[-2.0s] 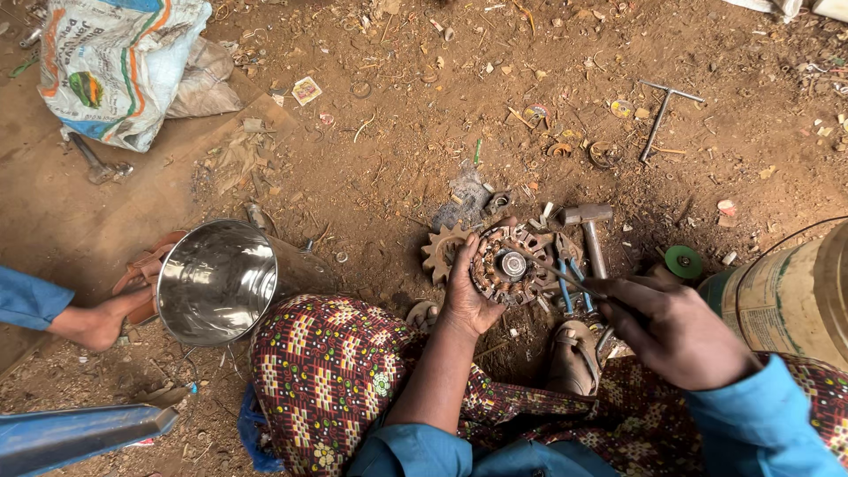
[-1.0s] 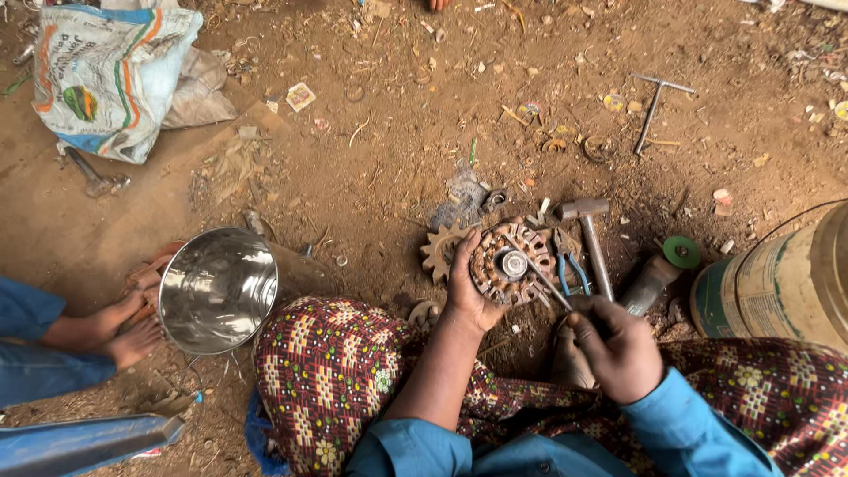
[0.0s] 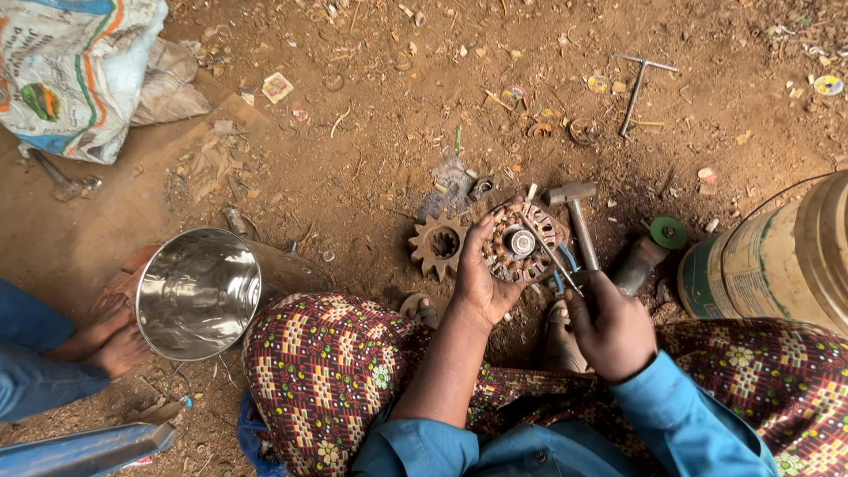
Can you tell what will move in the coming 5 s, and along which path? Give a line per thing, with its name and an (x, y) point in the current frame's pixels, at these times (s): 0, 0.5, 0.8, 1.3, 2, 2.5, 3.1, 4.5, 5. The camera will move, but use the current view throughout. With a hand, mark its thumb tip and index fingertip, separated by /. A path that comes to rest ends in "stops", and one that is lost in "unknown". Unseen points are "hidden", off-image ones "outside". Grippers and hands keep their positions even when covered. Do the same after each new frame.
round motor stator with copper windings: (519, 242) (522, 240) (522, 241) (523, 242) (526, 252) (503, 241) (522, 292) (499, 239) (501, 225)
black-handled screwdriver: (564, 272) (553, 262) (553, 267) (565, 285) (567, 281) (566, 294) (644, 281) (574, 309) (567, 308)
left hand: (487, 220)/(513, 214) (487, 218)/(521, 199) (486, 221)/(510, 209) (509, 243)/(512, 203) (486, 233)/(529, 202) (472, 218)/(510, 205) (504, 266)/(541, 246) (439, 221)/(500, 181) (436, 222)/(509, 182)
right hand: (571, 294)/(581, 279) (562, 290)/(567, 289) (563, 286)/(567, 292) (584, 302)/(559, 299) (561, 311)/(572, 294) (569, 334)/(570, 328) (705, 303)/(688, 279) (601, 342)/(581, 348) (586, 340)/(568, 346)

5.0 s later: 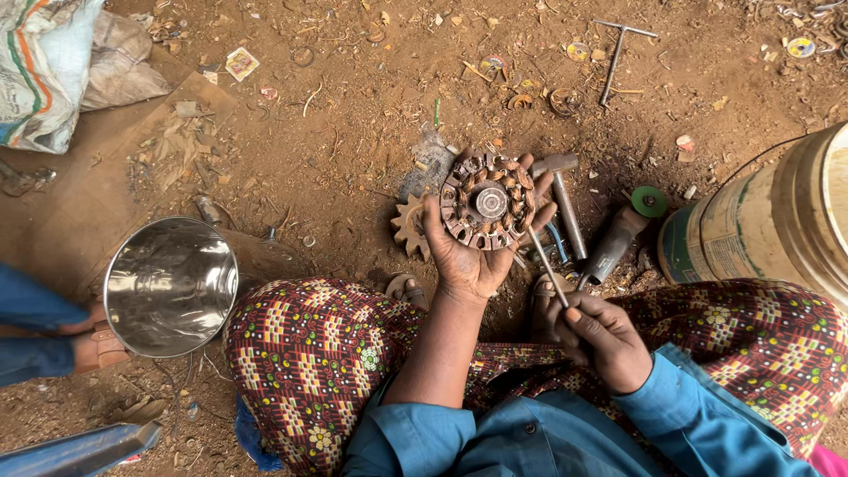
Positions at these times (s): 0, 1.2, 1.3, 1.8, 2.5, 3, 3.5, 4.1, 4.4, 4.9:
round motor stator with copper windings: (488, 201) (490, 207) (491, 205) (499, 198) (491, 215) (493, 239) (488, 226) (459, 212) (481, 218) (509, 226)
black-handled screwdriver: (555, 284) (561, 273) (559, 271) (577, 257) (568, 272) (548, 279) (534, 292) (523, 308) (559, 282) (546, 277)
left hand: (421, 200)/(495, 157) (427, 194)/(509, 162) (433, 195)/(515, 161) (455, 185)/(516, 161) (466, 181)/(456, 179) (510, 201)/(492, 204) (472, 175)/(467, 198) (424, 167)/(434, 183) (440, 175)/(459, 188) (465, 165)/(481, 195)
right hand: (574, 315)/(556, 321) (577, 298)/(564, 305) (574, 294)/(564, 308) (598, 286)/(594, 278) (596, 303)/(593, 279) (584, 303)/(580, 281) (551, 324)/(534, 307) (539, 348)/(526, 334) (582, 315)/(575, 297) (567, 305)/(559, 315)

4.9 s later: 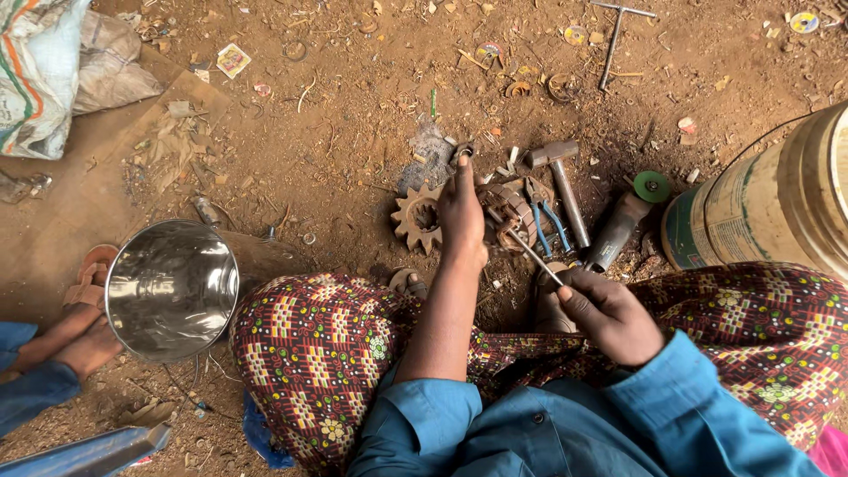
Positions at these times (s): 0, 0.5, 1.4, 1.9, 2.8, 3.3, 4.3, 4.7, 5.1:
round motor stator with copper windings: (505, 217) (512, 218) (494, 206) (490, 202) (462, 222) (462, 242) (469, 240) (460, 236) (463, 237)
black-handled screwdriver: (543, 266) (537, 265) (553, 199) (535, 194) (544, 251) (548, 300) (534, 299) (506, 299) (539, 295)
left hand: (458, 157)/(476, 187) (458, 165)/(490, 183) (426, 170)/(452, 186) (441, 176)/(457, 195) (403, 169)/(446, 172) (407, 160)/(459, 172) (415, 160)/(469, 169) (407, 163)/(463, 171) (420, 159)/(474, 173)
right hand: (565, 293)/(558, 304) (537, 297)/(537, 295) (532, 234)/(534, 220) (498, 226)/(512, 220) (554, 284)/(544, 267) (606, 336)/(580, 303) (581, 342)/(559, 292) (542, 344)/(532, 304) (600, 360)/(577, 286)

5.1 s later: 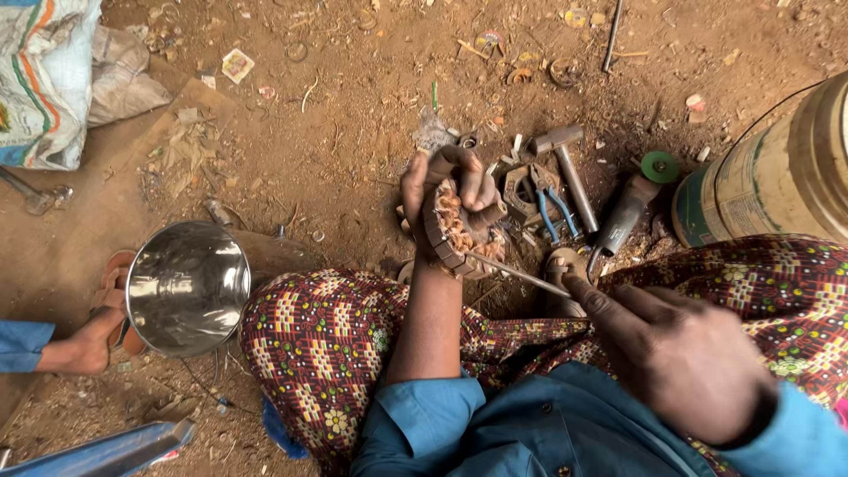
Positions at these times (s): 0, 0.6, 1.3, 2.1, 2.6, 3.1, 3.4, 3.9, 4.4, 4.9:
round motor stator with copper windings: (462, 231) (458, 225) (462, 248) (467, 244) (464, 236) (450, 225) (469, 227) (450, 235) (452, 235) (466, 238)
black-handled screwdriver: (541, 284) (511, 285) (540, 299) (554, 302) (520, 298) (497, 287) (526, 267) (528, 291) (527, 279) (523, 284)
left hand: (416, 156)/(469, 167) (410, 165)/(453, 179) (386, 168)/(450, 189) (398, 160)/(463, 180) (396, 173)/(457, 189) (369, 176)/(440, 181) (379, 182)/(449, 193) (362, 175)/(438, 169) (371, 171)/(443, 161) (395, 165)/(473, 156)
right hand: (605, 345)/(577, 273) (545, 332)/(537, 295) (599, 361)/(580, 308) (623, 351)/(587, 291) (568, 346)/(551, 300) (533, 329)/(524, 298) (511, 318)/(509, 304) (568, 331)/(548, 291) (586, 325)/(557, 262) (568, 321)/(553, 292)

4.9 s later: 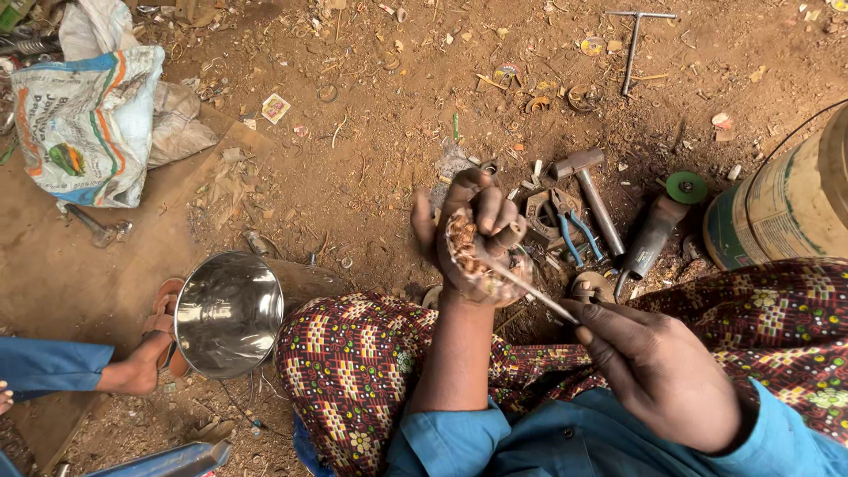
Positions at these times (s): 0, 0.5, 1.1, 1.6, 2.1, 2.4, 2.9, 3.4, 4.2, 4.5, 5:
round motor stator with copper windings: (484, 258) (481, 255) (489, 254) (497, 257) (480, 234) (498, 245) (498, 240) (503, 252) (498, 259) (501, 260) (507, 262)
black-handled screwdriver: (546, 301) (539, 317) (548, 307) (547, 313) (617, 238) (596, 200) (565, 145) stops
blue-handled pliers: (570, 225) (570, 225) (570, 225) (570, 225) (570, 225) (570, 225) (570, 225) (570, 225) (570, 225) (570, 225) (545, 214)
left hand: (413, 191)/(487, 181) (410, 196)/(479, 181) (420, 203)/(482, 190) (431, 206)/(491, 199) (431, 209)/(454, 205) (456, 224)/(455, 240) (457, 227)/(465, 235) (471, 230)/(461, 250) (472, 259)/(470, 272) (482, 266)/(486, 275) (486, 264)/(492, 268)
right hand: (589, 341)/(573, 311) (578, 355)/(559, 320) (592, 352)/(579, 323) (583, 355)/(566, 325) (624, 259)/(629, 247) (566, 184)/(570, 156) (507, 241)/(518, 226) (514, 241)/(515, 253) (505, 257)/(506, 251) (506, 264)/(509, 259) (547, 252)/(577, 223)

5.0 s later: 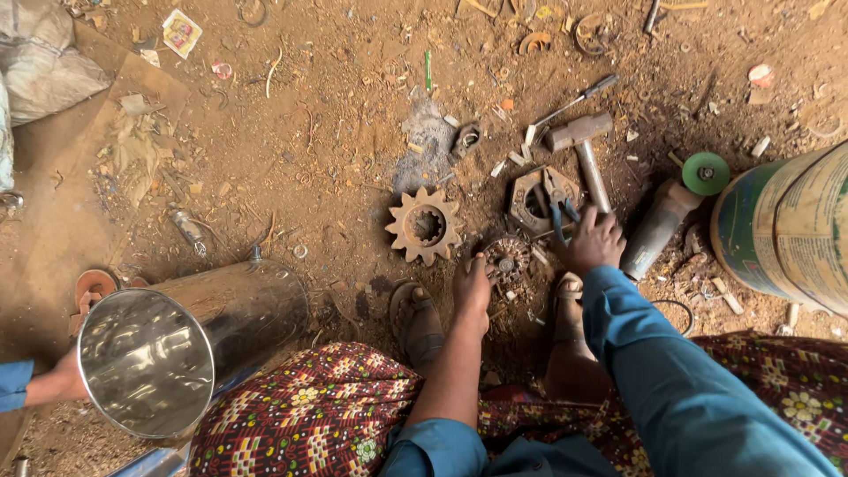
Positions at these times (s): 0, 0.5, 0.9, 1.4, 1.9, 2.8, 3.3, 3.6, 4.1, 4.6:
round motor stator with copper windings: (504, 260) (517, 274) stops
blue-handled pliers: (556, 204) (540, 247) (557, 303) (542, 318) (546, 302) (527, 289) (539, 299) (540, 304) (714, 317) outside
left hand: (479, 256)/(486, 256) (463, 237)/(472, 247) (392, 243)/(406, 234) (418, 337)/(432, 317) (526, 274)/(542, 286) (546, 293)/(548, 287) (547, 278)/(550, 277) (554, 270)/(556, 275) (587, 271)/(588, 270) (624, 277)/(621, 259)
right hand: (553, 235)/(594, 202) (543, 285)/(544, 244) (556, 326)/(545, 274) (556, 327)/(540, 279) (565, 331)/(548, 288) (536, 334)/(570, 265) (532, 323)/(560, 279) (530, 327)/(566, 282) (553, 327)/(580, 285) outside

